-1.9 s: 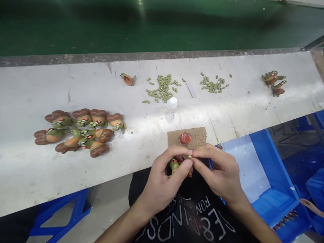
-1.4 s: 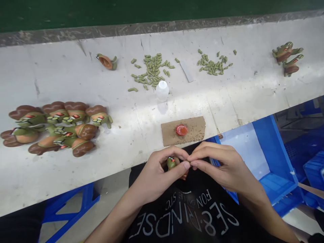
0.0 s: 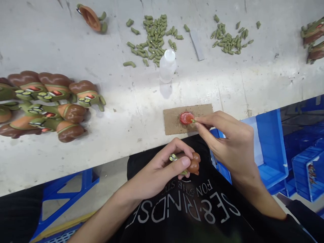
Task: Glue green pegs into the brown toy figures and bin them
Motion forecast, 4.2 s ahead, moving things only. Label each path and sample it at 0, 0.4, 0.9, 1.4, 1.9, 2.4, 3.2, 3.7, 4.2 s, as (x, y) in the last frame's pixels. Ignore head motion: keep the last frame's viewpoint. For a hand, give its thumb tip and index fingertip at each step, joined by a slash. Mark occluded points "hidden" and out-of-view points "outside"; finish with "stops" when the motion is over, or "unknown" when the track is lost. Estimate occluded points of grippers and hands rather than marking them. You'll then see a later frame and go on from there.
brown and green toy figure: (186, 163) (185, 154) (174, 137) (178, 134) (182, 133) (166, 132) (167, 131) (168, 132) (181, 136)
small green peg: (193, 121) (194, 121) (195, 118) (202, 118) (200, 123) (196, 123) (197, 122) (202, 120) (198, 125)
left hand: (193, 158)/(192, 160) (191, 154)/(196, 149) (186, 135)/(182, 132) (190, 131)/(189, 127) (194, 133)/(195, 127) (174, 128)/(172, 124) (175, 128)/(172, 125) (177, 128)/(174, 125) (192, 135)/(194, 128)
right hand: (199, 123)/(191, 125) (200, 124)/(192, 125) (199, 120)/(194, 122) (202, 118)/(202, 119) (198, 121)/(200, 123) (202, 126)/(196, 125) (200, 125)/(196, 124) (201, 119)/(204, 122) (198, 126)/(200, 125)

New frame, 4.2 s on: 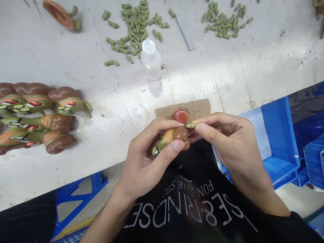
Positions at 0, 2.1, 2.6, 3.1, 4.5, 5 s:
brown and green toy figure: (172, 140) hidden hidden hidden (153, 142) (154, 144)
small green peg: (191, 126) hidden hidden (186, 117) (162, 128) (156, 120)
small green peg: hidden hidden hidden (228, 150) (188, 122) (202, 126)
right hand: (191, 127)/(193, 126) (215, 28)/(216, 36) unknown

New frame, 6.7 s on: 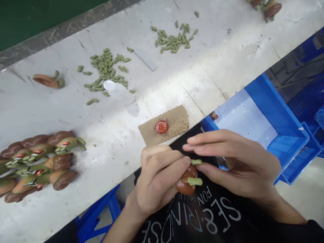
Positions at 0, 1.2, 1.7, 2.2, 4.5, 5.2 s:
brown and green toy figure: hidden (223, 110) (217, 114) stops
brown and green toy figure: (65, 142) (65, 142) (65, 142) (85, 140) hidden (150, 156)
right hand: (196, 163)/(191, 156) (215, 109)/(218, 108) unknown

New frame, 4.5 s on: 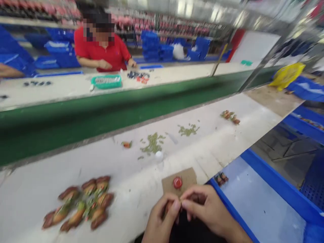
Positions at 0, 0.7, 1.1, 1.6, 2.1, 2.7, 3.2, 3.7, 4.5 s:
brown and green toy figure: hidden (170, 210) (170, 209) (171, 207) (177, 201) (180, 203) (180, 203) (181, 205) (172, 197)
small green peg: hidden (183, 185) (184, 185) (182, 187) (187, 188) (188, 189) (187, 191) (186, 193) (175, 182)
left hand: (179, 200)/(179, 216) (175, 201)/(175, 197) (175, 200)/(175, 197) (176, 199)/(174, 196) (180, 199)/(182, 190) (188, 202)/(186, 192) (189, 202)/(187, 193) (191, 205)/(189, 193) (171, 182)/(176, 189)
right hand: (177, 205)/(177, 206) (184, 184)/(184, 188) (184, 184)/(185, 187) (187, 188)/(182, 190) (190, 191)/(186, 188) (189, 191)/(186, 189) (188, 192)/(186, 191) (189, 191)/(186, 193) (195, 134)/(195, 134)

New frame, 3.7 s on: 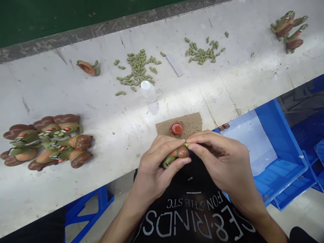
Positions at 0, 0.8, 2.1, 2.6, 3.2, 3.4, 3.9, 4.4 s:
brown and green toy figure: (176, 155) (170, 151) (155, 142) (154, 149) (157, 146) (157, 145) (157, 145) (165, 148)
small green peg: (186, 144) (170, 131) (166, 123) (164, 129) (165, 130) (165, 130) (165, 130) (170, 133)
left hand: (190, 158)/(191, 146) (163, 132)/(170, 138) (185, 140)/(171, 133) (173, 141)/(165, 138) (167, 143)/(164, 138) (167, 142)/(163, 137) (168, 142)/(164, 137) (183, 148)/(177, 148)
right hand: (189, 143)/(186, 146) (210, 63)/(208, 64) (184, 134)/(186, 135) (182, 142)/(183, 143) (182, 132)/(183, 135) (185, 131)/(186, 132) (190, 135)/(183, 135) (187, 140)/(186, 142)

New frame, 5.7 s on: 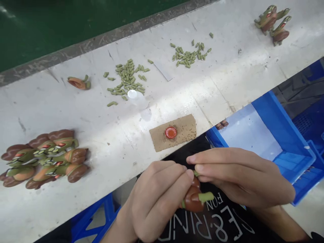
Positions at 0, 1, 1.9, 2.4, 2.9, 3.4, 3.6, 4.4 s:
brown and green toy figure: hidden (250, 118) (231, 122) hidden hidden hidden hidden hidden
brown and green toy figure: (72, 157) (72, 157) (73, 160) (119, 146) (124, 146) (139, 156) (157, 158) (158, 160)
small green peg: hidden hidden hidden hidden hidden (156, 135) (172, 151) (175, 137)
right hand: (200, 172)/(187, 172) (230, 115)/(232, 113) unknown

